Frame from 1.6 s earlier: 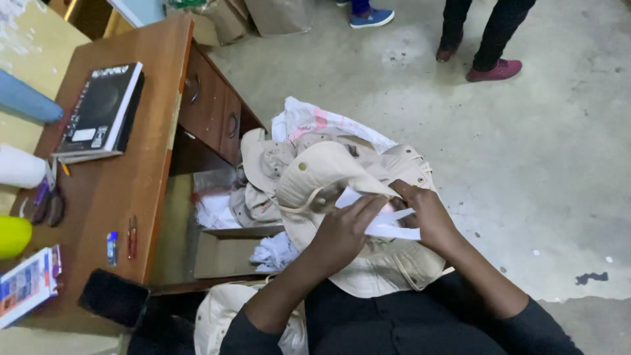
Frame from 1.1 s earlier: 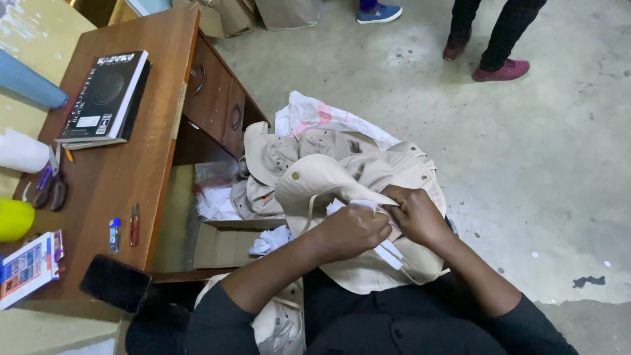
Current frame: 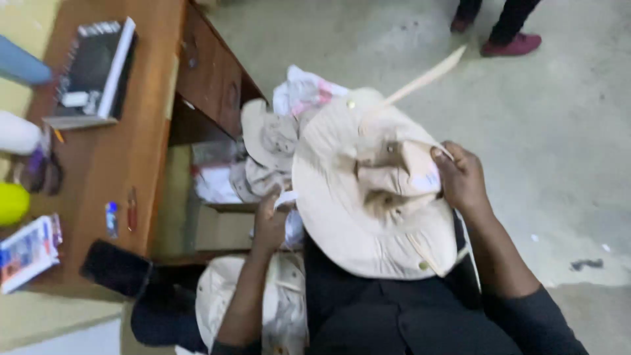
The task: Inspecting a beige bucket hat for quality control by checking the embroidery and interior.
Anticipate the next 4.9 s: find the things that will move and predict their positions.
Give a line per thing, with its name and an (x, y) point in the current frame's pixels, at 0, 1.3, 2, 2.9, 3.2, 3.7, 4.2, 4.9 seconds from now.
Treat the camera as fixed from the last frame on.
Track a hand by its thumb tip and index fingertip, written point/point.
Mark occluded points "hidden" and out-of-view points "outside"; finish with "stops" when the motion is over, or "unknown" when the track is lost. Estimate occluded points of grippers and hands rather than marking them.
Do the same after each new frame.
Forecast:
beige bucket hat: (375, 185) (303, 201) (212, 295) (236, 298) stops
white backing paper scrap: (286, 199) hidden (270, 285) hidden hidden hidden hidden hidden
beige bucket hat with orange logo: (361, 197) (361, 197) (361, 197) (361, 197) (382, 186) (427, 203) (405, 155) (438, 227)
left hand: (294, 191)/(296, 182) (276, 191)/(271, 186) (253, 296)/(251, 295) (226, 193)/(227, 205) (335, 216)/(342, 202) (352, 255)/(368, 244) (332, 182)/(339, 176) (366, 209)/(365, 175)
right hand: (439, 144)/(431, 151) (361, 179)/(357, 180) (366, 194)/(362, 196) (412, 224)/(410, 220) (400, 256)/(390, 238) (413, 260)/(407, 261) (471, 190)/(460, 187) (407, 231)/(401, 215)

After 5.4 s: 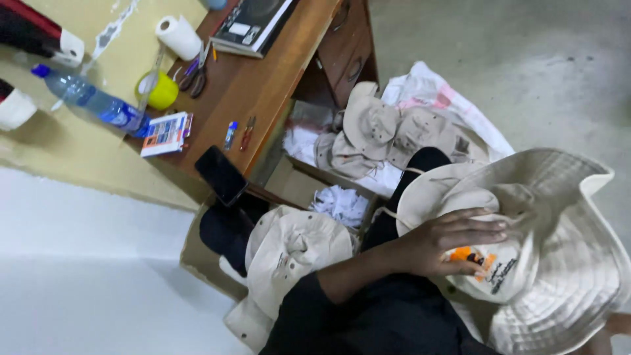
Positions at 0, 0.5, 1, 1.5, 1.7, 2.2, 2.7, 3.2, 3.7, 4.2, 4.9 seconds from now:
beige bucket hat with orange logo: (523, 247) (510, 227) (502, 229) (515, 232) (520, 236) (520, 235) (526, 232) (525, 233) (529, 236) (517, 238) (522, 232)
red thread snips: (247, 133) (247, 133) (329, 155) (476, 252) (480, 255) (480, 253) (481, 251) (490, 260) (488, 258) (488, 256) (480, 243)
left hand: (482, 273)/(500, 237) (295, 133)/(295, 118) (332, 158)/(329, 144) (473, 263)/(494, 244) (476, 267)/(497, 244) (464, 263)/(499, 243) (469, 263)/(498, 242) (479, 264)/(500, 244) (476, 263)/(497, 244) (480, 262)/(495, 241) (473, 248)/(481, 230)
right hand: (528, 282)/(515, 266) (522, 266)/(517, 257) (489, 288)/(509, 271) (506, 289)/(523, 272) (501, 291)/(525, 274) (500, 291)/(524, 274) (516, 285)/(538, 266) (537, 267)/(529, 244) (542, 269)/(524, 245) (518, 290)/(522, 274) (512, 276)/(492, 259)

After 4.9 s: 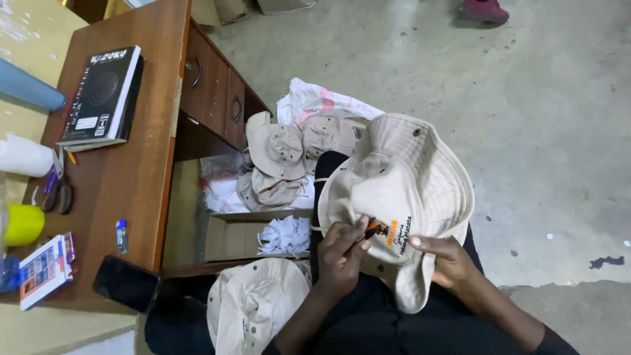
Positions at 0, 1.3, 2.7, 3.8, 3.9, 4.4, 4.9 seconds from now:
beige bucket hat with orange logo: (400, 202) (410, 196) stops
red thread snips: (365, 235) (374, 229) (378, 236) (384, 239) (377, 237) stops
left hand: (365, 240)/(363, 221) (361, 235)/(382, 220) (376, 245)/(386, 224) (384, 244)/(390, 225) (380, 244)/(392, 228) (371, 243)/(392, 227) (373, 245)/(390, 229)
right hand: (413, 241)/(395, 234) (429, 215)/(413, 210) (425, 219)/(408, 219) (426, 219)/(412, 219) (425, 219)/(413, 218) (422, 221)/(410, 203) (423, 221)/(409, 210)

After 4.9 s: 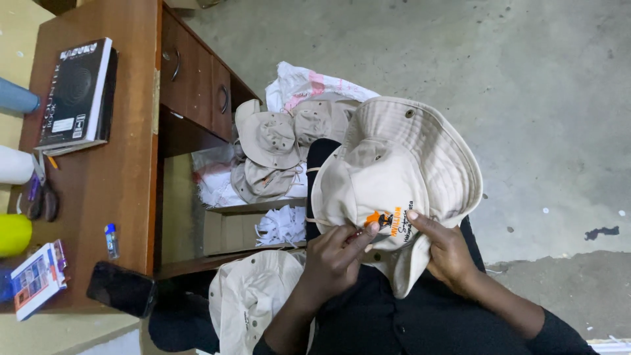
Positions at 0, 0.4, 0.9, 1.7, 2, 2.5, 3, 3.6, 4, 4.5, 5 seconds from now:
left hand: (361, 242)/(376, 226) (359, 242)/(378, 227) (353, 245)/(377, 228) (351, 244)/(372, 226) (354, 243)/(373, 226) (352, 241)/(369, 225) (354, 242)/(374, 226) (347, 236)/(368, 223) (348, 234)/(370, 224) (352, 234)/(372, 222) (365, 249)/(366, 222)
right hand: (411, 214)/(397, 202) (410, 216)/(394, 205) (400, 218)/(398, 192) (395, 224)/(393, 199) (393, 232)/(394, 199) stops

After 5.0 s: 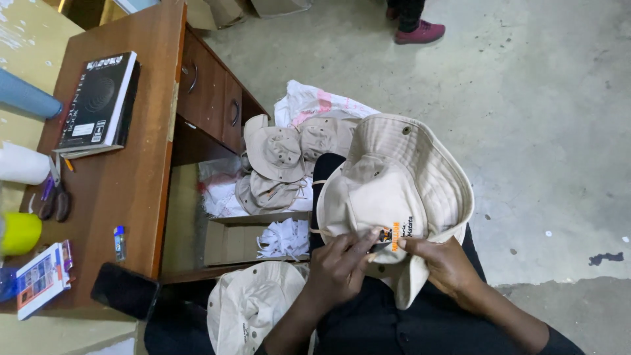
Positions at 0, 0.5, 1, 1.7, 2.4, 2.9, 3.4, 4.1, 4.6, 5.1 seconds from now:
beige bucket hat with orange logo: (397, 201) (399, 199) (398, 204) (400, 203) (399, 202) (400, 203) (398, 204) (399, 204) (396, 207) (384, 205)
red thread snips: (371, 248) (366, 278) (362, 243) (363, 243) (364, 238) (358, 238) (369, 237) (371, 237) (358, 230) (366, 239)
left hand: (371, 257)/(374, 230) (379, 275)/(389, 240) (367, 249)/(370, 223) (367, 249)/(373, 225) (359, 241)/(379, 227) (369, 237)/(373, 224) (373, 236)/(372, 224) (371, 237)/(371, 224) (362, 234)/(359, 213) (366, 242)/(373, 222)
right hand: (399, 244)/(393, 219) (406, 246)/(397, 224) (403, 247)/(393, 237) (401, 247)/(391, 230) (401, 235)/(390, 220) (403, 235)/(385, 229) (402, 234)/(384, 228) (401, 233)/(384, 227) (414, 230)/(393, 217) (401, 232)/(387, 215)

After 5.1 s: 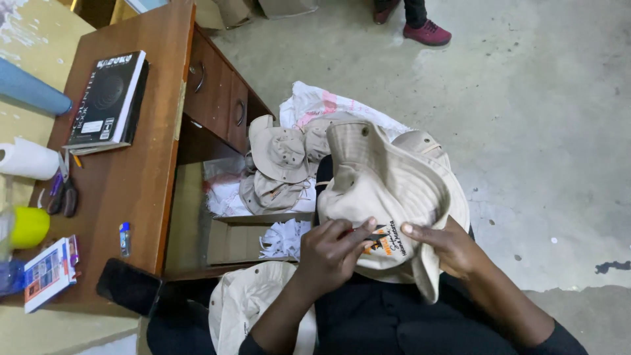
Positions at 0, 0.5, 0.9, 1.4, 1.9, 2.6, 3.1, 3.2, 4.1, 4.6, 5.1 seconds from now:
red thread snips: (367, 236) (375, 235) (374, 235) (368, 232) (369, 234) (372, 233) (372, 233) (371, 234) (370, 234) (374, 231) (377, 244)
left hand: (367, 239)/(374, 219) (378, 238)/(383, 220) (377, 239)/(384, 220) (372, 237)/(384, 228) (374, 237)/(386, 225) (371, 241)/(385, 222) (368, 242)/(385, 222) (367, 242)/(384, 222) (371, 242)/(381, 221) (370, 237)/(377, 220) (379, 250)/(384, 229)
right hand: (403, 229)/(388, 212) (402, 225)/(390, 203) (395, 231)/(392, 198) (394, 226)/(388, 199) (391, 232)/(387, 202) (400, 231)/(388, 205) (399, 231)/(387, 206) (398, 230)/(386, 205) (397, 230)/(386, 207) (395, 231)/(384, 202) (402, 223)/(393, 201)

